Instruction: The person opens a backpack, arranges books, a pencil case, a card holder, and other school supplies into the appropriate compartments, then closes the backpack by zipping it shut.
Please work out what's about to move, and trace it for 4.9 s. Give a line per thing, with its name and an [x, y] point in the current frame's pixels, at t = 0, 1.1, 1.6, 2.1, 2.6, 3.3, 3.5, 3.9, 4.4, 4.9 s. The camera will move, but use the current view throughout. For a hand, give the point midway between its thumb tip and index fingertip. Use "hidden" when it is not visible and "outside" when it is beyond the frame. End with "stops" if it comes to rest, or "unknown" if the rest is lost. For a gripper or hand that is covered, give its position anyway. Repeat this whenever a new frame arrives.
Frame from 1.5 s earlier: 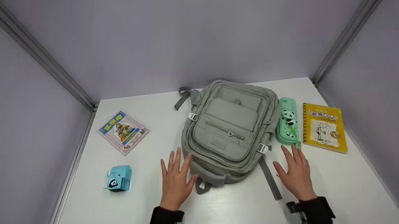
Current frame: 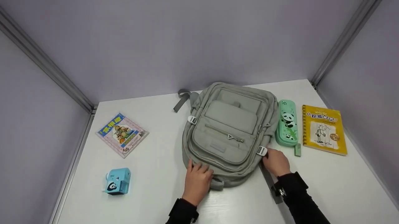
gray backpack: [229, 134] [229, 135] [229, 139] [226, 145] stops
left hand: [213, 172] [213, 173] [217, 180] [228, 193] [231, 192] [247, 193] [257, 196] [252, 195] [249, 191] [214, 197]
right hand: [266, 157] [237, 188] [231, 183] [238, 184] [242, 191] [260, 177] [262, 176] [261, 178] [257, 181] [259, 181]

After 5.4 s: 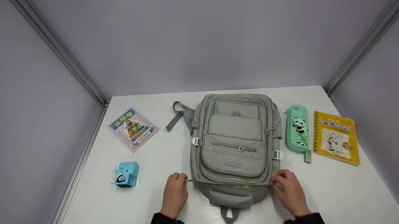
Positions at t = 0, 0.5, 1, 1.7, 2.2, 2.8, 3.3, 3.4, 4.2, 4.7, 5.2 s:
left hand: [188, 180] [199, 181] [195, 181] [189, 152] [191, 137] [190, 134] [207, 158] [212, 168] [220, 169] [218, 154] [218, 154]
right hand: [271, 183] [240, 190] [228, 193] [227, 195] [228, 196] [232, 196] [245, 195] [246, 194] [251, 172] [310, 135] [350, 147]

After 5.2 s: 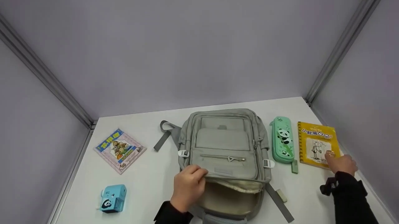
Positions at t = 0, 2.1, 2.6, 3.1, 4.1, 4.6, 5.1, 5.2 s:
yellow book: [319, 145] hidden hidden [238, 186] hidden hidden hidden hidden
left hand: [205, 171] [204, 149] [204, 146] [203, 145] [203, 156] [202, 156] [202, 163] [202, 166]

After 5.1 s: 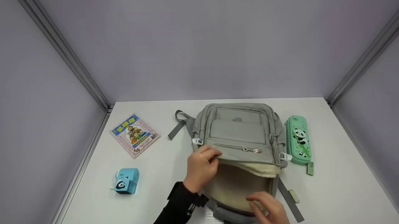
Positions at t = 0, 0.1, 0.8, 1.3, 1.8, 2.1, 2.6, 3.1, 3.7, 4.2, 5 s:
pink illustrated book: [135, 136] [135, 136] [135, 136] [135, 136] [135, 132] [136, 133] [136, 134] [137, 133] [159, 158] [204, 207] [223, 163]
left hand: [218, 155] [217, 158] [216, 174] [150, 139] [142, 145] [138, 149] [136, 150] [132, 146] [140, 166] [179, 192] [206, 161]
right hand: [250, 191] [253, 186] [257, 179] [258, 180] [257, 181] [258, 181] [257, 181] [258, 177] [262, 165] [265, 146] [267, 144]

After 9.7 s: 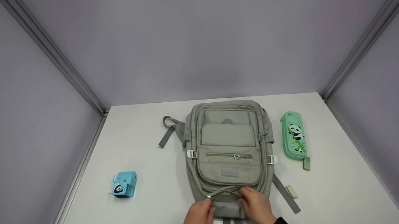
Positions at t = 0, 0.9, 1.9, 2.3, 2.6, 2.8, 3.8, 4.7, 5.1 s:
left hand: [215, 206] [220, 205] [220, 196] [220, 200] [218, 201] [217, 202] [210, 204] [241, 205] [246, 207]
right hand: [239, 196] [230, 198] [223, 204] [240, 204] [253, 202] [261, 198] [277, 186] [276, 182] [276, 172]

